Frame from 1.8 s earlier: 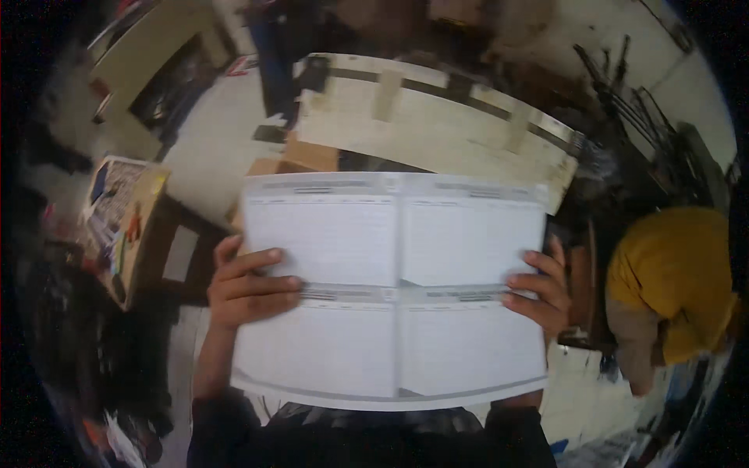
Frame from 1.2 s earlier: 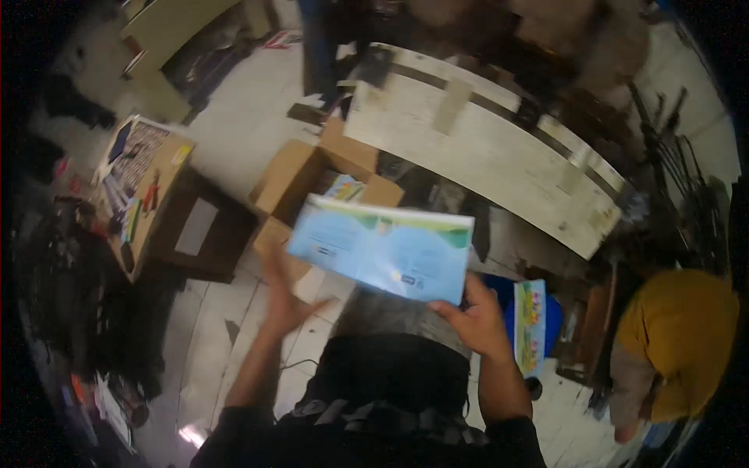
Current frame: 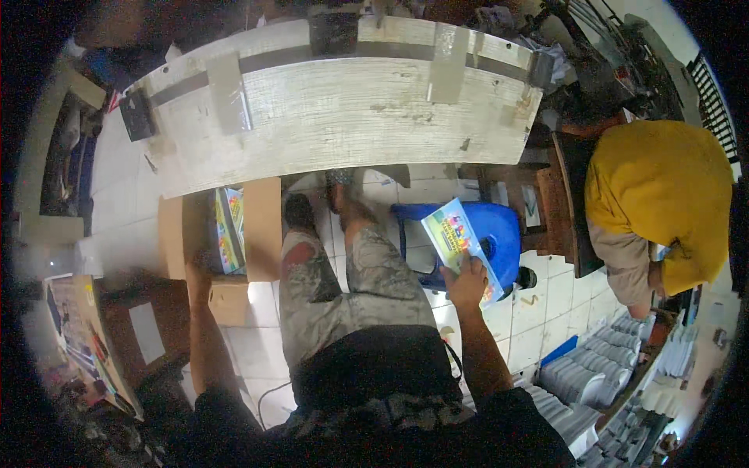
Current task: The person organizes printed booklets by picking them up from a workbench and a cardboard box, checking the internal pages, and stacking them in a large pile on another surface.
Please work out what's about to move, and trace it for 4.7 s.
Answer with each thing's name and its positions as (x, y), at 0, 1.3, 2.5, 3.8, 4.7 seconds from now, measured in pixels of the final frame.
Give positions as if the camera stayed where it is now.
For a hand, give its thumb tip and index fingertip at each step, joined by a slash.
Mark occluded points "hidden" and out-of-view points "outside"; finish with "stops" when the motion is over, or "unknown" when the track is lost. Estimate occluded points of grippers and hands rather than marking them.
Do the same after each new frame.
blue illustrated booklet: (461, 249) (431, 53) (414, 59) (298, 53) (348, 53)
left hand: (197, 258)/(199, 251) (318, 44)/(301, 35) (289, 44)/(273, 27) (178, 86)/(171, 75) (242, 87)/(220, 39)
right hand: (441, 268)/(466, 248) (467, 145)/(468, 109) (506, 68)/(532, 43) (429, 41)/(452, 11) (465, 49)/(475, 21)

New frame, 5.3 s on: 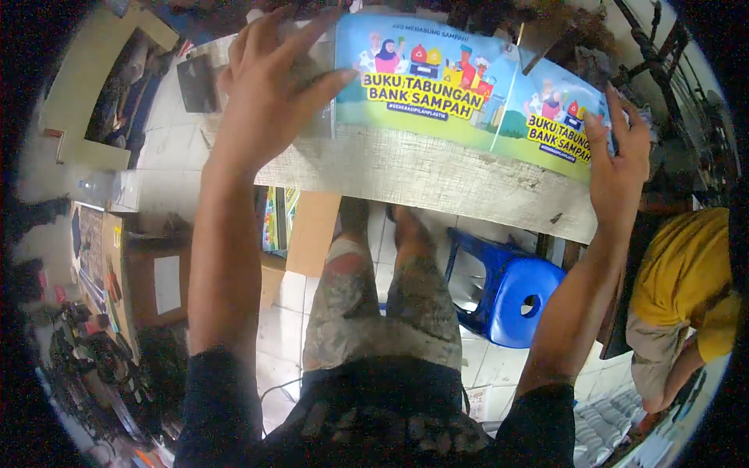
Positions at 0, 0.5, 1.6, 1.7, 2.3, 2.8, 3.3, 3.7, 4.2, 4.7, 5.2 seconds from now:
blue illustrated booklet: (494, 96) (403, 82) (411, 79) (412, 81) (347, 76) (347, 76) (357, 128) (368, 301) (355, 364) (371, 365) (390, 359)
left hand: (343, 79)/(330, 17) (255, 72)/(241, 29) (267, 74)/(251, 21) (268, 77)/(251, 23) (224, 95)/(207, 44) (218, 94)/(202, 40) (202, 186)/(195, 162) (274, 335)/(262, 310) (253, 397)/(235, 392) (234, 385)/(226, 393) (239, 389)/(234, 403)
right hand: (588, 118)/(613, 91) (539, 111)/(574, 75) (545, 113)/(571, 71) (545, 112)/(574, 71) (493, 95)/(529, 59) (488, 93)/(525, 64) (492, 202)/(512, 165) (472, 322)/(482, 294) (487, 377)/(498, 388) (496, 385)/(508, 397) (508, 394)/(528, 383)

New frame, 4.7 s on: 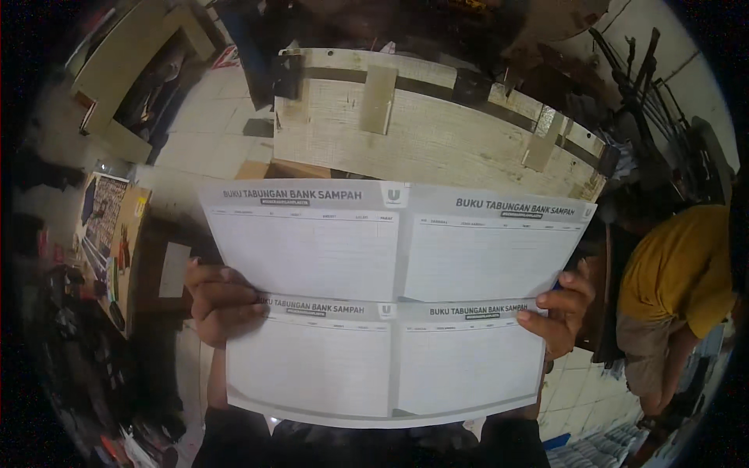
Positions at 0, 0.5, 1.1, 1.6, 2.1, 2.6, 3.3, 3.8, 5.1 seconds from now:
blue illustrated booklet: (396, 304) (411, 299) (384, 304) (290, 233) (297, 222) (297, 222) (297, 222) hidden hidden
left hand: (271, 303)/(258, 314) (275, 308)/(265, 322) (368, 322)/(366, 308) (254, 262)/(256, 262) (271, 252)/(257, 242) (255, 262)/(240, 254) (321, 375)/(318, 377) (287, 438)/(295, 436) outside
right hand: (503, 320)/(515, 324) (515, 321)/(530, 304) (425, 290)/(430, 260) (434, 351)/(434, 300) outside (418, 249)/(423, 241) (467, 279)/(471, 274) (224, 334)/(224, 326) outside

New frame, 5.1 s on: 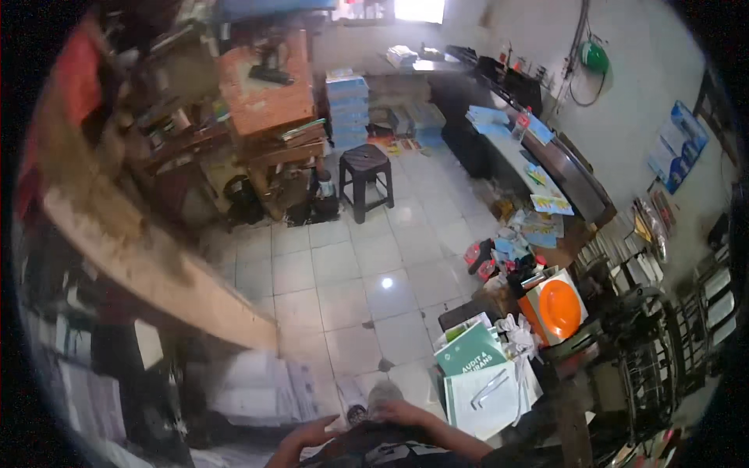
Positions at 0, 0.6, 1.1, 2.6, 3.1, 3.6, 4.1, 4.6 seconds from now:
thin bunch of blue booklets: (494, 130) (494, 130) (494, 130) (488, 144) (499, 128) (487, 113) (496, 123) hidden
left hand: (343, 433)/(335, 416) (274, 283)/(270, 290) (359, 163)/(353, 166) (475, 120)/(473, 118) (480, 122)/(480, 121) (472, 129)/(473, 131) (483, 129)/(480, 130) (482, 128)/(478, 132)
right hand: (375, 420)/(374, 412) (400, 220)/(404, 224) (433, 259)/(436, 264) (483, 145)/(491, 153) (493, 130)/(502, 132) (499, 115)/(499, 116) (494, 125)/(503, 125) (483, 129)/(488, 134)

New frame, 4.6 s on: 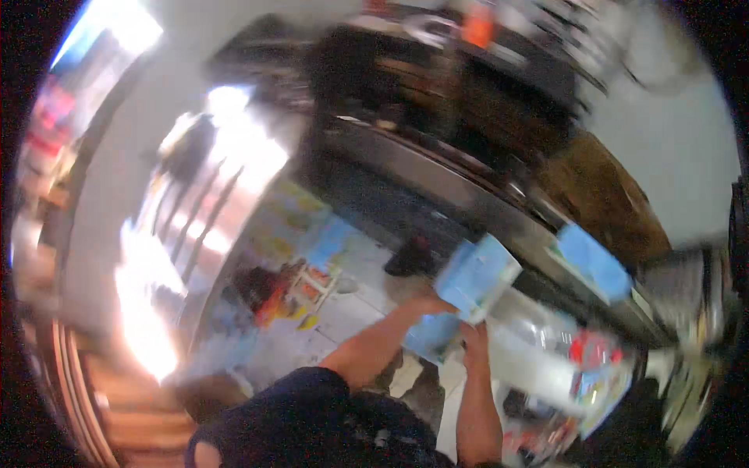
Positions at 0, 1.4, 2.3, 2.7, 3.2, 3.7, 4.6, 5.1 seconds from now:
thick stack of blue booklets: (465, 292) (469, 333) (468, 323) (461, 341) (472, 339) (486, 379) (477, 329) (474, 331)
left hand: (450, 312)/(438, 300) (457, 347)/(487, 314) (418, 325)/(414, 275) (412, 334)/(409, 292) (407, 320)/(408, 291) (401, 321)/(398, 310) (418, 307)/(417, 295) (415, 307)/(415, 291)
right hand: (457, 322)/(468, 308) (481, 372)/(527, 339) (494, 360)/(523, 341) (482, 365)/(522, 348) (491, 363)/(514, 344) (522, 384)/(533, 378) (523, 366)/(533, 350) (507, 343)/(507, 338)

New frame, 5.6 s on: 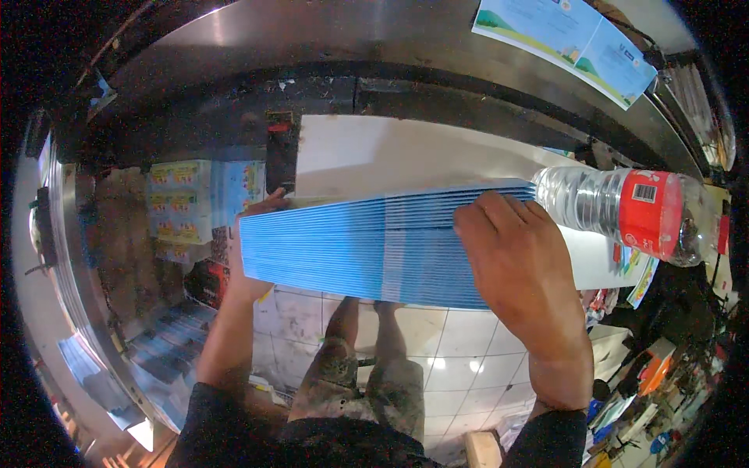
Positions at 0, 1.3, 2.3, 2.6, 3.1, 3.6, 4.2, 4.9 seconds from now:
thick stack of blue booklets: (391, 246) (383, 243) (392, 247) (381, 238) (121, 253) (114, 284) (168, 315) (175, 310)
single light blue booklet: hidden (548, 353) (495, 370) (487, 373) (409, 213) (404, 200) (404, 200) hidden
light blue booklet with green hills: (576, 44) (576, 44) (576, 44) (576, 44) (576, 44) (576, 44) (548, 36) outside
left hand: (293, 234)/(282, 211) (290, 232)/(275, 205) (297, 230)/(286, 198) (271, 244)/(260, 216) (68, 342)/(65, 308) (99, 365)/(66, 336) (152, 407)/(111, 388) (175, 370)/(151, 325)
right hand: (474, 235)/(474, 231) (568, 383)/(566, 381) (516, 392)/(514, 394) (512, 393)/(511, 395) (458, 257)/(464, 250) (613, 263)/(646, 219) (604, 57)/(601, 43) unknown

